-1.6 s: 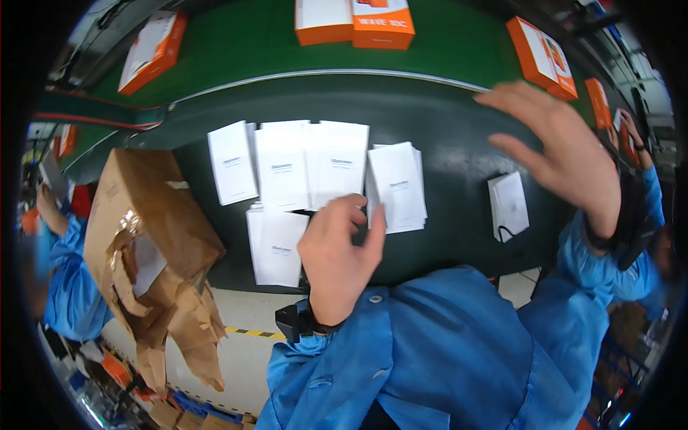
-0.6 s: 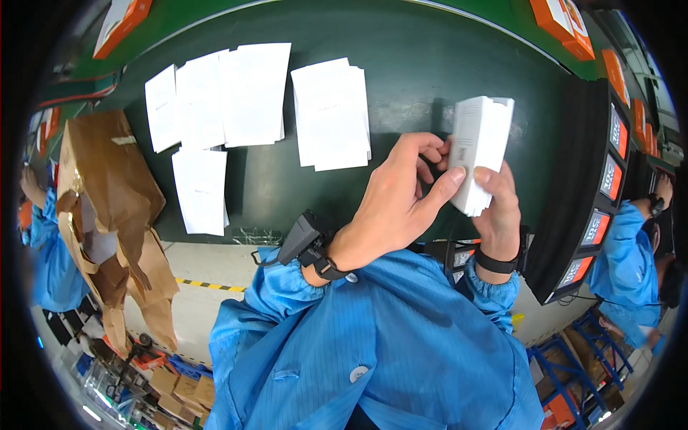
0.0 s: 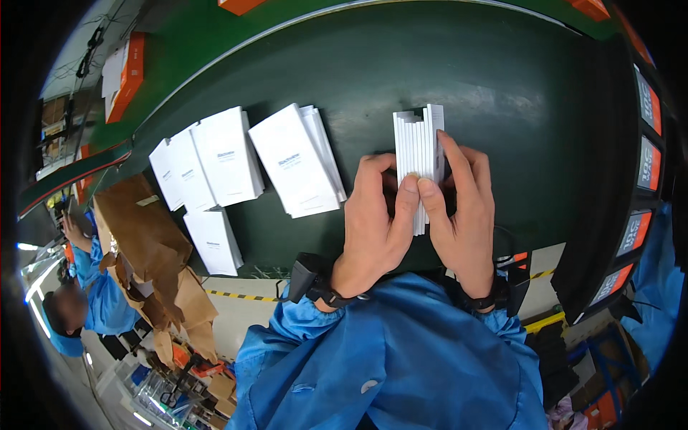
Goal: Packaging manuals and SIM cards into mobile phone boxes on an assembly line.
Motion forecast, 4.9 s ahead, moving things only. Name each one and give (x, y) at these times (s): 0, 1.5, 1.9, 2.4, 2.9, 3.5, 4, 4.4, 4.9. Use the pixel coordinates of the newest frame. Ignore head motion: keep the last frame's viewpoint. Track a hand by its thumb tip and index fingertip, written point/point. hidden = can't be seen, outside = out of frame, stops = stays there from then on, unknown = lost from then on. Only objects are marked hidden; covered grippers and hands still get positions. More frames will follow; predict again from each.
stack of white manuals: (419, 161) (486, 171) (470, 163) (477, 161) (441, 159) (423, 161) (450, 165) (460, 172) (426, 157)
left hand: (411, 180)/(394, 162) (408, 178)/(373, 153) (391, 170)/(371, 129) (411, 190)/(397, 163) (444, 200)/(420, 152) (434, 195)/(401, 146) (452, 210)/(433, 144) (453, 210)/(441, 146) (416, 182)/(408, 149)
right hand: (420, 182)/(448, 135) (481, 175)/(494, 157) (486, 180)/(501, 160) (472, 168)/(492, 142) (458, 179)/(457, 144) (452, 182)/(464, 141) (447, 179)/(469, 146) (463, 180)/(477, 142) (543, 160)/(544, 129)

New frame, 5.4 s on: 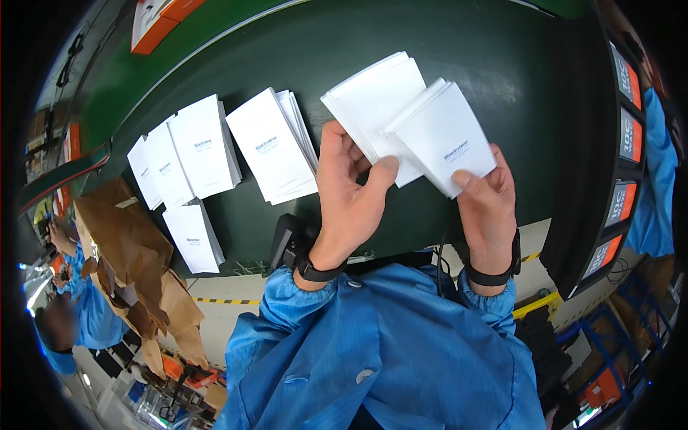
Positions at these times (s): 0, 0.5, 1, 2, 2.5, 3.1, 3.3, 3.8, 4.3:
stack of white manuals: (414, 129) (409, 205) (433, 151) (319, 170) (252, 150) (317, 171) (324, 187) (284, 212) (281, 186)
loose pile of white manuals: (272, 145) (272, 145) (272, 145) (272, 145) (272, 145) (320, 142) (332, 145) hidden hidden
left hand: (390, 159)/(364, 117) (420, 192)/(397, 154) (420, 182)/(402, 124) (347, 177)/(328, 155) (289, 202)/(251, 185) (355, 175)/(324, 142) (374, 203)/(324, 137) (350, 223)/(287, 119) (362, 213)/(296, 129)
right hand: (460, 173)/(470, 143) (403, 190)/(430, 115) (415, 176)/(432, 127) (409, 165)/(397, 122) (309, 160)/(325, 127) (363, 189)/(364, 149) (361, 215)/(408, 104) (337, 215)/(320, 124) (327, 199)/(325, 130)

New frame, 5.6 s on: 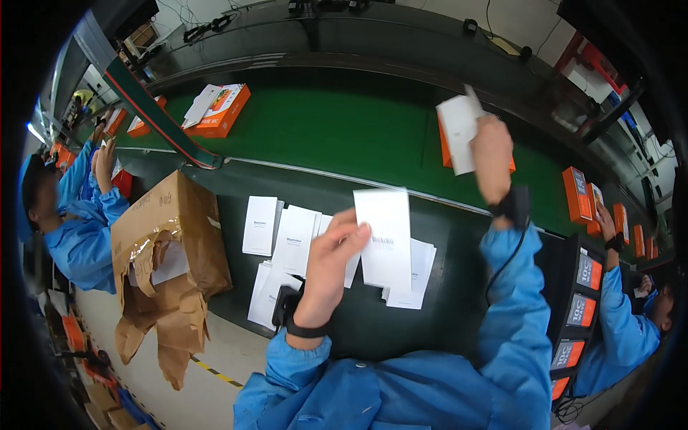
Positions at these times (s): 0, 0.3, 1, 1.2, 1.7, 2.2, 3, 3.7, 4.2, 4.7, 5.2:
white manual booklet: (384, 239) (352, 207) (479, 217) (496, 203) (416, 210) (411, 206) hidden hidden hidden hidden hidden
white cardboard sleeve: (460, 131) (379, 154) (436, 202) (420, 191) (427, 190) (426, 198) (412, 209) (415, 211) (431, 211) (563, 160) (559, 164)
left hand: (369, 225)/(376, 227) (340, 187)/(352, 180) (403, 230)/(407, 194) (404, 207)/(379, 173) (390, 205)/(373, 178) (393, 200)/(374, 182) (405, 217)/(378, 187) (404, 227)/(383, 198) (419, 223)/(405, 204) (411, 255)/(404, 217) (335, 295)/(322, 262)
right hand: (480, 134)/(479, 128) (405, 228)/(400, 199) (493, 223)/(487, 209) (508, 215)/(505, 208) (434, 219)/(439, 211) (444, 224)/(462, 188) (412, 226)/(439, 192) (411, 222)/(436, 191) (432, 258)/(439, 245) (562, 194)/(563, 181) (548, 188)/(551, 180)

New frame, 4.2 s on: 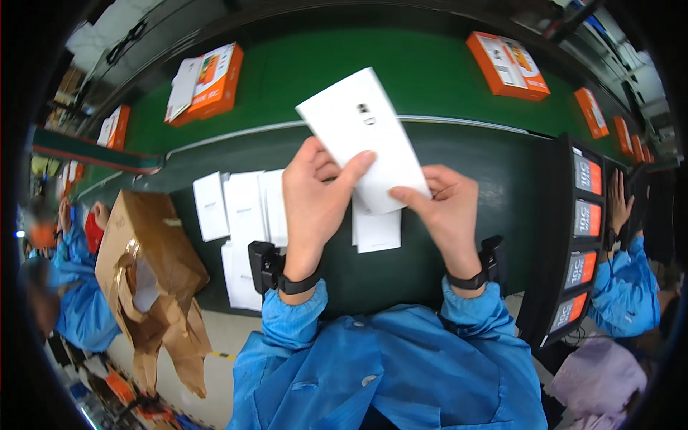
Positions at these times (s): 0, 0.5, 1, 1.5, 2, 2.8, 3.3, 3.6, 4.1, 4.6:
white cardboard sleeve: (363, 138) (530, 46) (526, 56) (529, 64) stops
white manual booklet: hidden hidden hidden (381, 204) (314, 208) (346, 220) (374, 158) (317, 195) (304, 210) hidden
white cardboard sleeve: (185, 87) (185, 87) (185, 87) (185, 87) (223, 52) (302, 160) (309, 204) (291, 192) (285, 203) (259, 206)
left hand: (364, 154)/(344, 137) (365, 194)/(344, 152) (294, 265)/(270, 233) (385, 218)/(351, 211) (302, 215)/(296, 219) (304, 193)/(285, 188) (275, 221)/(258, 188) (237, 242)/(251, 184) (251, 230)/(249, 184) (302, 196)/(254, 179)
right hand: (394, 190)/(399, 172) (536, 88)/(534, 73) (518, 85)/(519, 76) (377, 28)/(381, 19) (217, 73)/(214, 49) (367, 228)/(350, 216) (401, 189)/(378, 171) (344, 204)/(338, 192) (350, 213)/(350, 197) (324, 222)/(330, 160)

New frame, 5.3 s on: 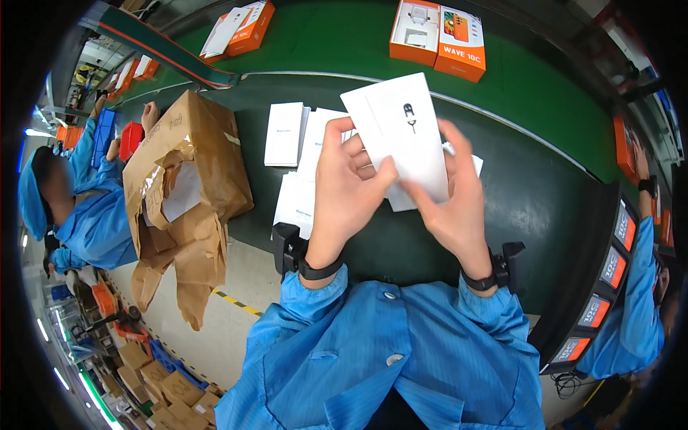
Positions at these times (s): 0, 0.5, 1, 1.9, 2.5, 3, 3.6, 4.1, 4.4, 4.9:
white cardboard sleeve: (398, 138) outside (445, 24) (471, 28) stops
white manual booklet: hidden hidden hidden (437, 184) (302, 236) (307, 172) (353, 119) (394, 123) (357, 90) (358, 158)
white cardboard sleeve: (224, 31) (224, 31) (224, 31) (224, 31) (244, 16) (212, 122) (226, 113) (301, 100) (257, 152) (342, 144)
left hand: (392, 156)/(366, 119) (382, 170)/(368, 146) (388, 181)/(381, 163) (415, 195)/(392, 150) (286, 246)/(284, 216) (279, 183)/(294, 165) (328, 130)/(333, 118) (374, 138)/(329, 120) (309, 182)/(278, 110) (317, 212)/(297, 102)
right hand: (408, 177)/(434, 134) (461, 39)/(448, 23) (449, 56)/(445, 51) (323, 16)/(327, 6) (277, 36)/(263, 32) (351, 208)/(330, 194) (386, 146)/(396, 80) (423, 122)/(426, 91) (386, 83)/(394, 61) (382, 148)/(388, 119)

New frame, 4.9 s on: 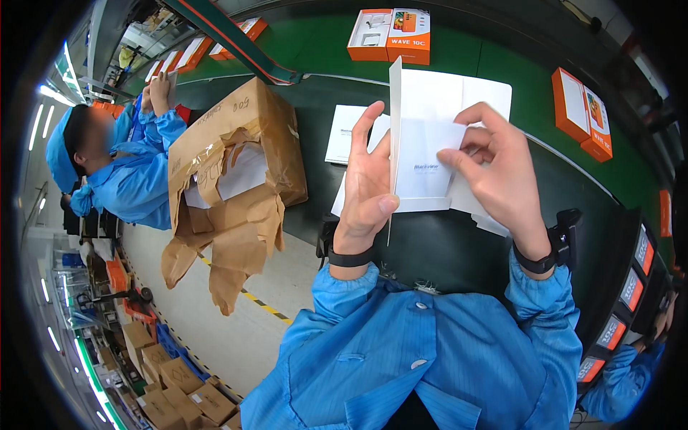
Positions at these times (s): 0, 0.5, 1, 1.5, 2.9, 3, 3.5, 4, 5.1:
white cardboard sleeve: (443, 134) (433, 130) (423, 131) (428, 140) (425, 43) (442, 40) (462, 46) stops
left hand: (401, 195)/(375, 103) (429, 186)/(378, 104) (433, 155)/(377, 107) (426, 166)/(407, 143) (393, 206)/(385, 202) (409, 202)/(401, 197) (453, 214)/(449, 204) (484, 219)/(458, 182) (466, 202)/(446, 181)
right hand: (449, 152)/(456, 128) (451, 151)/(481, 98) (447, 153)/(447, 124) (427, 162)/(449, 133) (427, 69)/(426, 62) (437, 70)/(441, 63) (494, 171)/(495, 147) (509, 177)/(511, 145) (530, 171)/(537, 145)

